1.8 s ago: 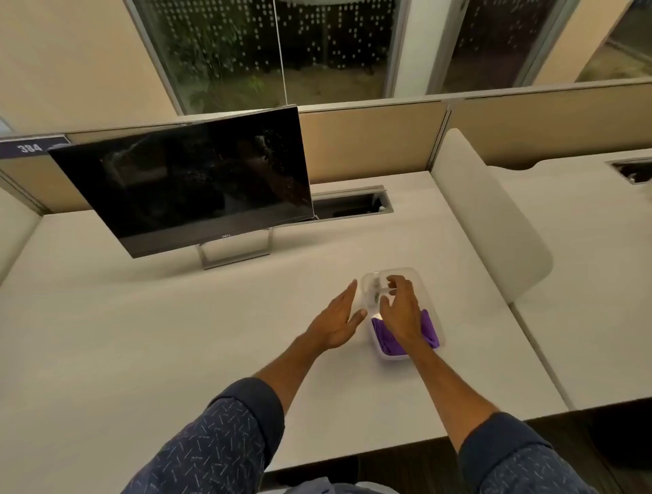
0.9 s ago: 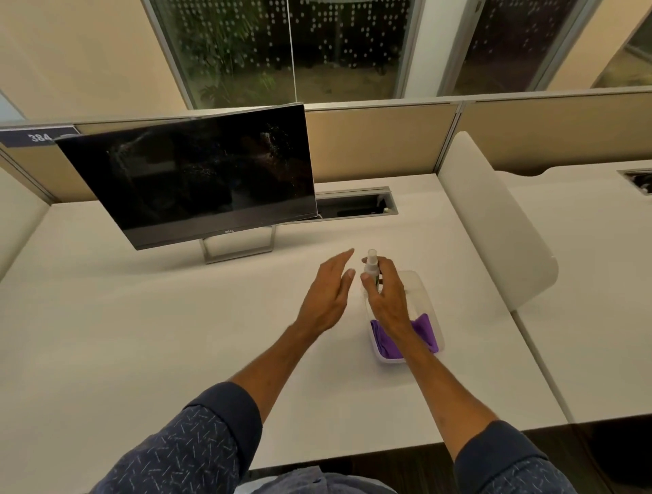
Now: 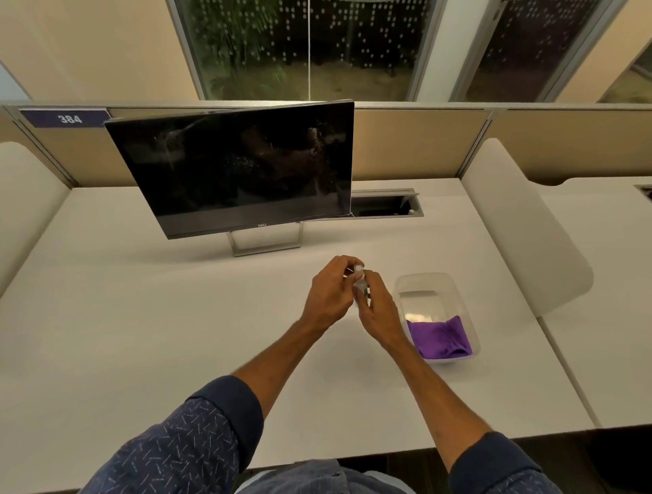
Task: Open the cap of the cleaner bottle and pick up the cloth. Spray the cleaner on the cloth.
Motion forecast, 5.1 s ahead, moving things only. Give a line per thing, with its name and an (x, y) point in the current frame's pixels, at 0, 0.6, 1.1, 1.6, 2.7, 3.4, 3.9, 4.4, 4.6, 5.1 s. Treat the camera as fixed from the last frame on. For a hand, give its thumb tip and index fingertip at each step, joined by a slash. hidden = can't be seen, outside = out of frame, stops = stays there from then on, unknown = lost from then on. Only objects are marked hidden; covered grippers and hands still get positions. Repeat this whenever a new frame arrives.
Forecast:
small white spray bottle: (360, 286) (369, 282) (383, 290) (392, 292) (534, 329) (542, 296) (455, 275) (398, 288) (386, 291) (366, 296)
small clear bottle cap: (358, 270) (342, 264) (342, 299) (347, 307) stops
folded purple cloth: (440, 339) (440, 339) (440, 339) (440, 339) (442, 339) (447, 301) (384, 291) (336, 298) (327, 300) (333, 307)
left hand: (359, 271)/(357, 267) (344, 267)/(341, 261) (347, 299)/(344, 294) (347, 310)/(347, 303) (448, 332)/(448, 319) (431, 280)/(433, 282) (385, 272)/(379, 267) (325, 277)/(337, 268) (316, 277)/(328, 272) (324, 276)/(338, 278)
right hand: (354, 282)/(356, 274) (360, 284)/(362, 271) (377, 288)/(376, 279) (385, 294)/(385, 282) (513, 325)/(514, 310) (521, 288)/(518, 274) (444, 260)/(442, 250) (387, 274)/(383, 271) (376, 273)/(372, 274) (358, 262)/(362, 301)

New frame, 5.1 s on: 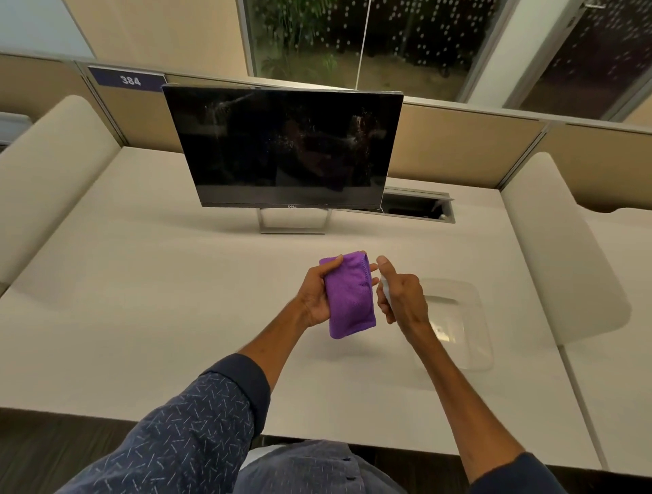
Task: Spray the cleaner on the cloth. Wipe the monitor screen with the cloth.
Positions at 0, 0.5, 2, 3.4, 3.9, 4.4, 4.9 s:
small white spray bottle: (386, 288) hidden (396, 290) (376, 307) (376, 307) (376, 307) hidden
folded purple cloth: (349, 295) (352, 297) (338, 297) (314, 304) (314, 306) (256, 267) (192, 115)
left hand: (345, 264)/(359, 268) (340, 254)/(361, 268) (327, 255)/(352, 269) (307, 262)/(331, 277) (306, 264)/(330, 273) (245, 216)/(272, 235) (158, 118)/(166, 107)
right hand: (383, 255)/(380, 294) (369, 262)/(376, 287) (390, 281)/(396, 279) (378, 339)/(397, 317) (352, 280)/(338, 288) (263, 243)/(262, 245) (219, 135)/(230, 106)

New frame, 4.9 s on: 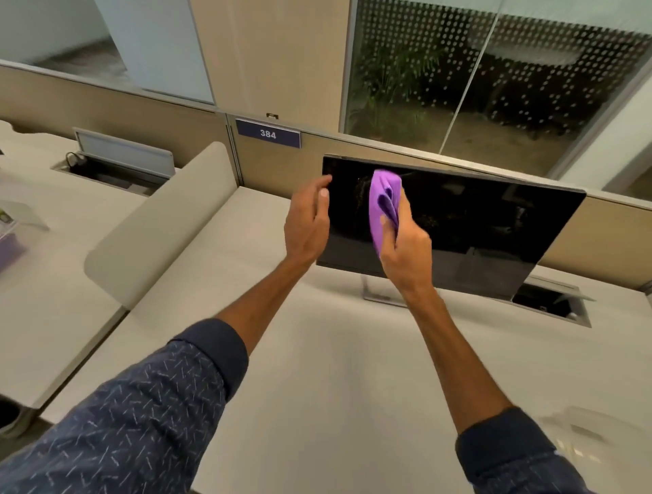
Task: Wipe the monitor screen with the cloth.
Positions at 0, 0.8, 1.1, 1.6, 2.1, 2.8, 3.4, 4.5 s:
folded purple cloth: (384, 208) (355, 221) (358, 258) (355, 244) (368, 199) (385, 200) (498, 224) (384, 214)
left hand: (321, 191)/(327, 179) (318, 161)/(330, 152) (319, 161)/(330, 152) (318, 160)/(330, 153) (323, 164)/(331, 154) (349, 157)/(366, 155) (350, 156)/(365, 155) (351, 162)/(364, 156)
right hand: (384, 218)/(400, 190) (355, 236)/(323, 212) (367, 271)/(324, 249) (353, 257)/(322, 234) (361, 213)/(349, 181) (378, 212)/(365, 180) (478, 231)/(522, 196) (375, 226)/(369, 194)

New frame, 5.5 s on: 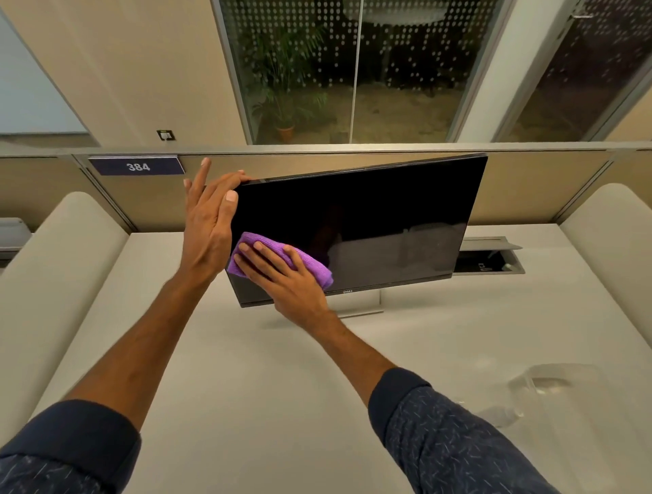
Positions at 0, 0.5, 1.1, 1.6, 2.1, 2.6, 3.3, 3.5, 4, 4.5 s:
folded purple cloth: (280, 262) (438, 235) (316, 267) (418, 254) (314, 265) (398, 266) (338, 233) (273, 269) (247, 210) (274, 289)
left hand: (228, 192)/(241, 175) (230, 191)/(242, 176) (229, 194)/(242, 178) (232, 194)/(245, 178) (233, 197)/(245, 181) (238, 198)/(246, 181) (225, 194)/(237, 173) (213, 192)/(227, 172) (175, 176)/(218, 181) (187, 187)/(216, 197)
right hand: (277, 276)/(243, 255) (448, 229)/(479, 224) (319, 283)/(305, 252) (422, 253)/(452, 256) (315, 285)/(318, 253) (401, 265)/(427, 272) (315, 245)/(347, 221) (279, 282)/(249, 259) (256, 225)/(207, 208) (283, 294)/(237, 302)

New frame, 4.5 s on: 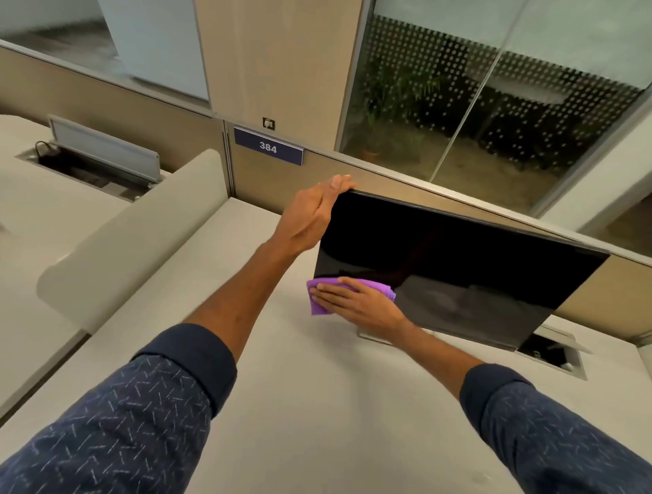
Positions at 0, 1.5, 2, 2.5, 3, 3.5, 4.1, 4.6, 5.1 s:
folded purple cloth: (350, 293) (368, 297) (408, 236) (398, 286) (413, 301) (449, 231) (450, 288) (446, 315) (452, 233)
left hand: (337, 184)/(347, 199) (338, 189)/(348, 184) (342, 185)/(352, 184) (342, 188)/(349, 182) (342, 189)/(348, 182) (347, 194)/(351, 182) (348, 197)/(353, 180) (370, 195)/(374, 185) (409, 208)/(415, 194)
right hand: (355, 301)/(317, 292) (374, 307)/(334, 295) (408, 254)/(381, 228) (402, 294)/(366, 279) (417, 311)/(383, 299) (456, 249)/(439, 218) (454, 300)/(423, 282) (453, 322)/(421, 309) (447, 251)/(462, 219)

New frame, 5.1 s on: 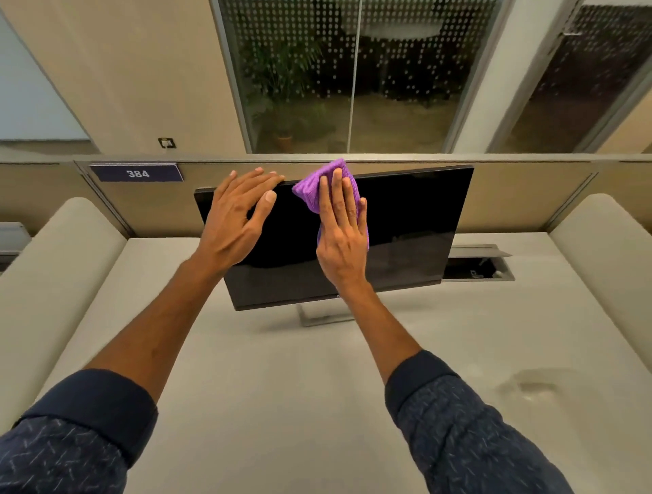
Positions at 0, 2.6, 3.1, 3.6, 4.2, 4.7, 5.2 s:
folded purple cloth: (330, 199) hidden (431, 197) (421, 242) (430, 202) (430, 219) (414, 281)

